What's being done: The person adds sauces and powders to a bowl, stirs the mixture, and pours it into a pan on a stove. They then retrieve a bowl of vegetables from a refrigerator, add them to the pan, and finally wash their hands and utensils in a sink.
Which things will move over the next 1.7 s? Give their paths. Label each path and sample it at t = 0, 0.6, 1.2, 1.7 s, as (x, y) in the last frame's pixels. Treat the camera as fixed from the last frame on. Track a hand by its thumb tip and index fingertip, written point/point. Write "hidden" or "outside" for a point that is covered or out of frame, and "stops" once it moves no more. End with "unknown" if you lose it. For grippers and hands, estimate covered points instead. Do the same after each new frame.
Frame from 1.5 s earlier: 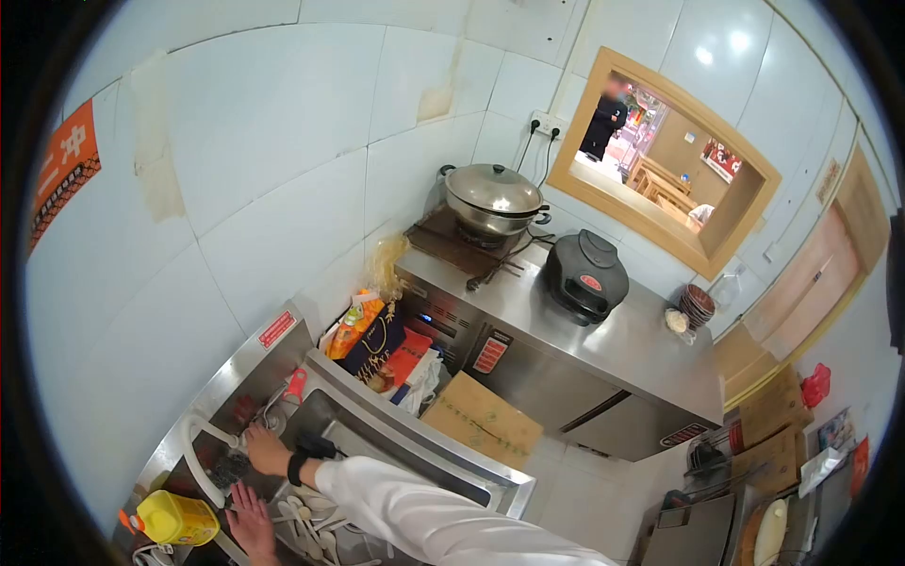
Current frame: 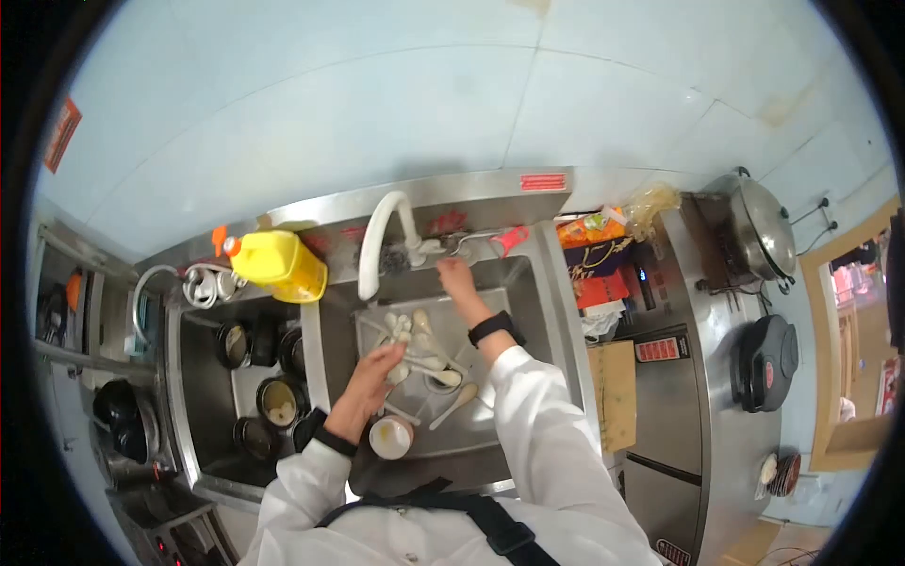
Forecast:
left hand: (398, 349)/(403, 348) (374, 401)/(377, 380) (401, 493)/(403, 481) (538, 548)/(543, 533)
right hand: (440, 259)/(438, 268) (413, 313)/(405, 305) (451, 498)/(454, 484) outside

